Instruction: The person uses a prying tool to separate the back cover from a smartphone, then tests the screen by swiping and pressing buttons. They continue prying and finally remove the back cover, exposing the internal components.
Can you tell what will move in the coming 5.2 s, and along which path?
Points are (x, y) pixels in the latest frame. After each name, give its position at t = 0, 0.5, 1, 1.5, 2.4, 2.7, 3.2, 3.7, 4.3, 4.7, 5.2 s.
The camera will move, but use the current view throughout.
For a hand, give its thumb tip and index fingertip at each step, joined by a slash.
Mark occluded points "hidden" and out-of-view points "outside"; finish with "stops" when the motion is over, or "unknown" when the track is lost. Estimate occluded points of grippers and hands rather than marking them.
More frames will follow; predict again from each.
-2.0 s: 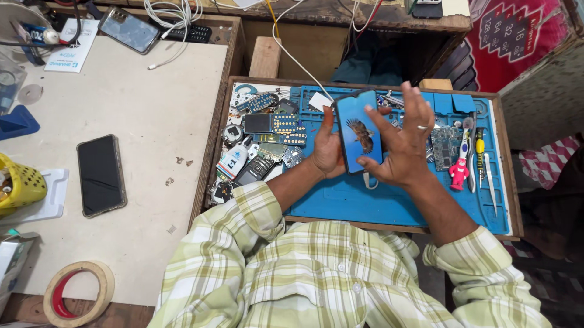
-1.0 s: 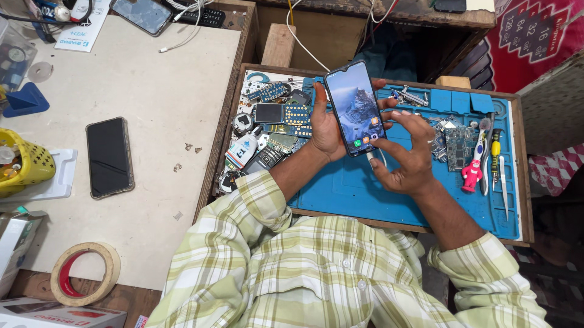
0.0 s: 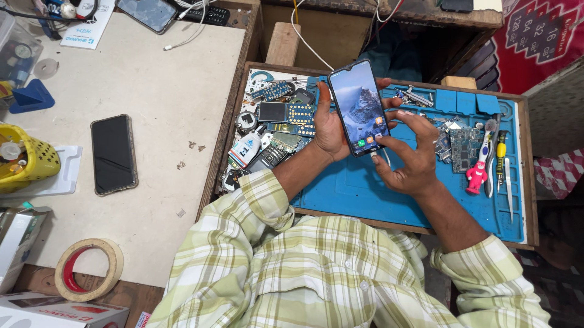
blue smartphone: (359, 108) (351, 100) (340, 96) (364, 108) (379, 118) (373, 133) (371, 157) (370, 156) (373, 150) stops
white charging cable: (317, 55) (317, 55) (358, 68) (366, 65) stops
left hand: (312, 81)/(387, 82) (305, 78)/(370, 70) (323, 75)/(346, 69) (367, 101)/(377, 102) (374, 99)/(371, 84) (359, 83)/(375, 99) (354, 185)/(366, 140) (347, 180)/(366, 140) (359, 173)/(367, 135) stops
right hand: (372, 156)/(379, 140) (372, 151)/(403, 116) (402, 124)/(403, 117) (393, 147)/(400, 98) (379, 151)/(399, 104) (378, 147)/(393, 129) (381, 173)/(384, 147) (385, 179)/(381, 148) (378, 172)/(380, 138) stops

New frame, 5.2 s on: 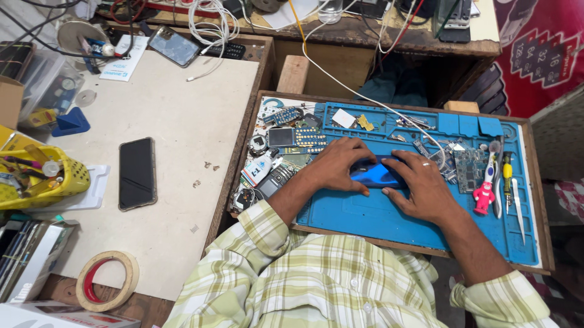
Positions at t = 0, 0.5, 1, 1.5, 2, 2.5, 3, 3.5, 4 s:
left hand: (366, 197)/(374, 162) (384, 190)/(384, 148) (369, 179)/(370, 157) (346, 161)/(352, 157) (341, 156)/(347, 152) (358, 156)/(359, 149) (369, 167)/(373, 160) stops

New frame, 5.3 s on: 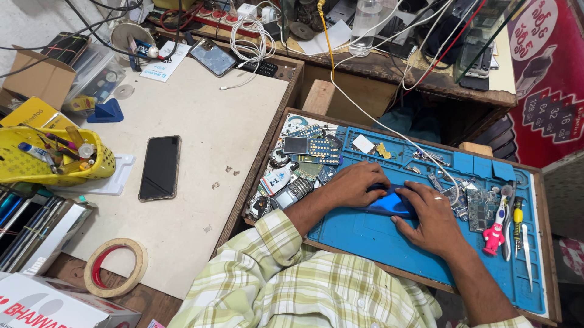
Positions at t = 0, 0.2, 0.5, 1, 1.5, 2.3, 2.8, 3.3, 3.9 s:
left hand: (384, 197)/(386, 187) (384, 196)/(387, 187) (383, 196)/(387, 187) (383, 196)/(387, 187) (383, 196)/(387, 187) (378, 191)/(386, 187) (377, 191)/(386, 187) (385, 209)/(389, 188) (383, 222)/(393, 186)

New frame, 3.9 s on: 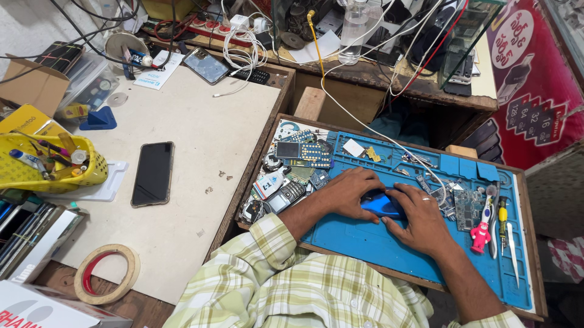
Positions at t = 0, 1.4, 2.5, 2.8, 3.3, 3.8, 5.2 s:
left hand: (375, 224)/(384, 189) (372, 224)/(382, 193) (376, 223)/(376, 196) (377, 224)/(362, 203) stops

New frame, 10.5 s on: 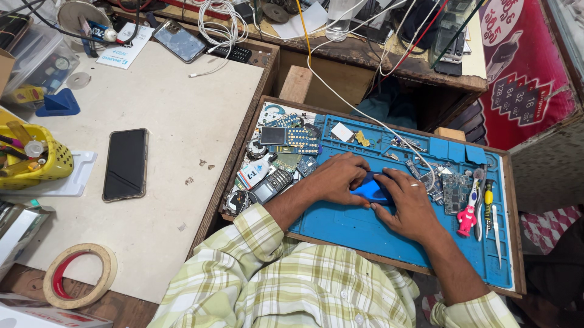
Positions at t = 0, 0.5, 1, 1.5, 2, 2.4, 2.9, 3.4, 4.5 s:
left hand: (365, 208)/(347, 190) (363, 206)/(369, 180) (359, 206)/(370, 181) (358, 204)/(350, 190) (358, 203)/(357, 186) (355, 204)/(343, 190) (356, 203)/(344, 191) (356, 203)/(365, 180) (359, 203)/(348, 193)
right hand: (374, 208)/(378, 174) (374, 207)/(378, 178) (378, 207)/(380, 179) (375, 207)/(373, 184) (371, 207)/(373, 187) (368, 206)/(369, 192) (368, 205)/(369, 180) (368, 208)/(365, 196) (368, 204)/(375, 196)

